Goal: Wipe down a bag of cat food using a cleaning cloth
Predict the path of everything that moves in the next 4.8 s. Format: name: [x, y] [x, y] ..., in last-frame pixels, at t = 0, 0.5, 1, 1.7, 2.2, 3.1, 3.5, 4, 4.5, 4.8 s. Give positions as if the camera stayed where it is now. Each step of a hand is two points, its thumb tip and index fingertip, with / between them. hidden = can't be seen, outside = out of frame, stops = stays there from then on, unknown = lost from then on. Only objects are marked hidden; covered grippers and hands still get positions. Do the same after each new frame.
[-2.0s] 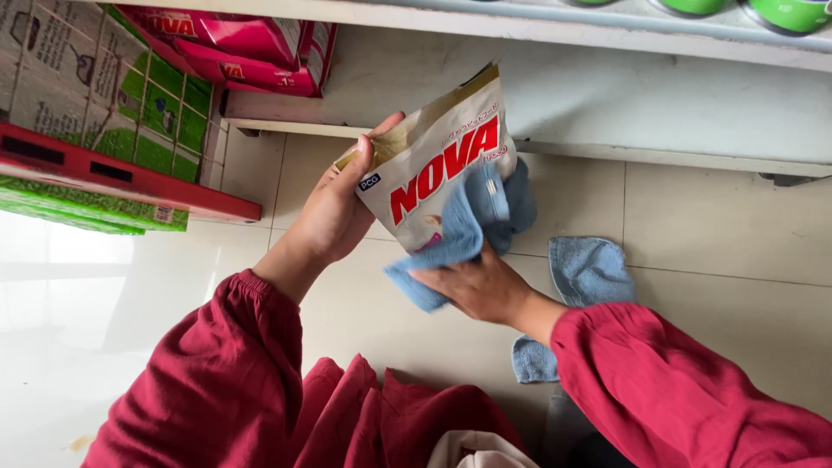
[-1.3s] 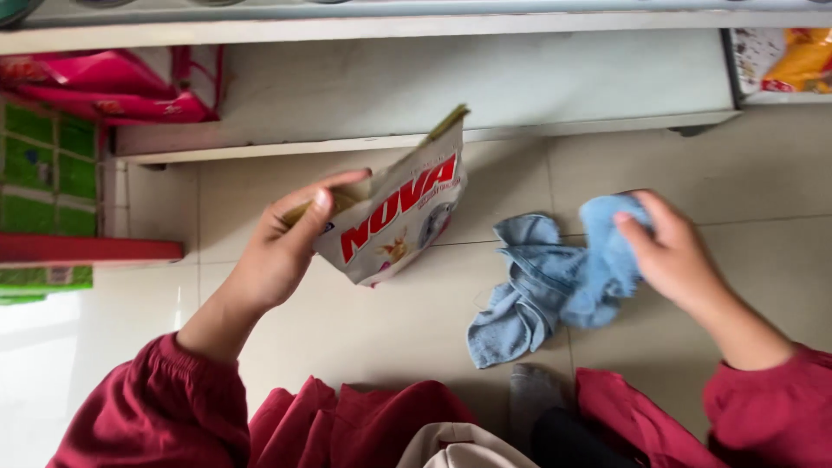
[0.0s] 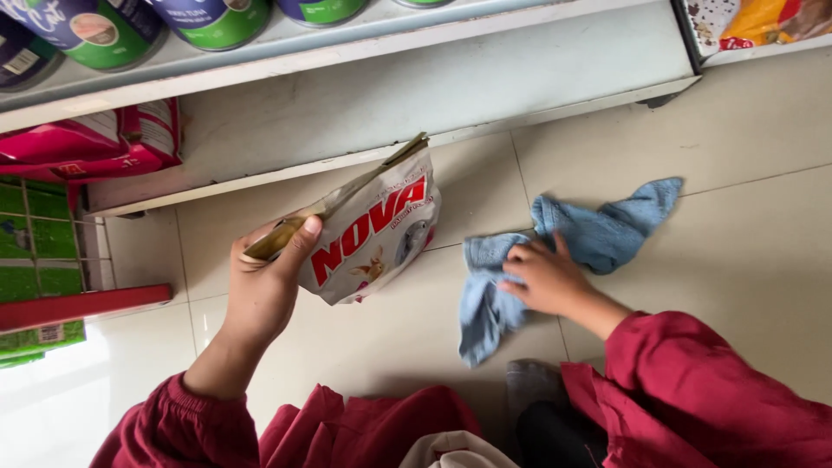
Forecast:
white NOVA pet food bag: [367, 230] [343, 272] [339, 259] [329, 237] [339, 222] [399, 281] [392, 360] [364, 389] [340, 311] [373, 368]
light blue cleaning cloth: [491, 294] [362, 170] [306, 155] [386, 164] [360, 325] [577, 126] [377, 278] [357, 278] [364, 325] [372, 231]
left hand: [325, 221]/[323, 249] [270, 226]/[341, 216] [266, 241]/[333, 216] [245, 252]/[319, 232] [219, 257]/[277, 224] [353, 291]/[360, 298] [319, 314]/[233, 271] [315, 359]/[290, 332] [338, 300]/[328, 302] [281, 278]/[328, 194]
right hand: [506, 286]/[513, 272] [369, 262]/[357, 211] [322, 204]/[331, 159] [385, 243]/[380, 209] [405, 311]/[391, 319] [629, 132]/[576, 113] [349, 335]/[293, 305] [360, 372]/[323, 348] [394, 425]/[350, 418] [354, 319]/[333, 283]

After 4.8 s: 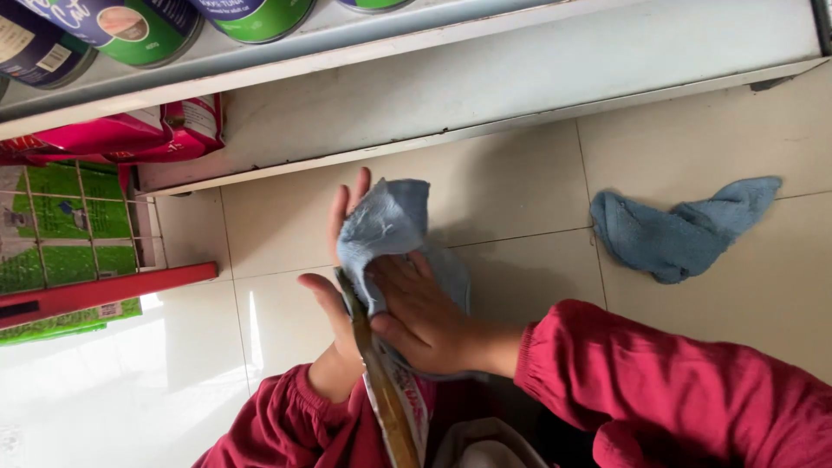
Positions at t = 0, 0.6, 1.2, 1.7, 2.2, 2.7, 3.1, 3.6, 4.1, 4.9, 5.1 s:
white NOVA pet food bag: [393, 390] [330, 361] [315, 369] [315, 366] [316, 367] [338, 303] [389, 284] [707, 106] [746, 47] [794, 32] [789, 42]
light blue cleaning cloth: [397, 241] [411, 253] [390, 249] [397, 247] [388, 319] [418, 266] [434, 228] outside outside outside outside
left hand: [299, 291]/[351, 197] [204, 307]/[291, 302] [177, 322]/[250, 321] [174, 322]/[247, 317] [209, 279]/[261, 302] [216, 223]/[235, 275] [251, 211]/[282, 266] [596, 107]/[573, 25] [648, 121]/[598, 8] [673, 137]/outside [667, 143]/outside
right hand: [379, 324]/[359, 284] [395, 275]/[372, 249] [352, 241]/[354, 264] [364, 251]/[358, 260] [356, 450]/[348, 351] [408, 316]/[394, 277] [444, 269]/[437, 239] [812, 104]/outside outside outside outside

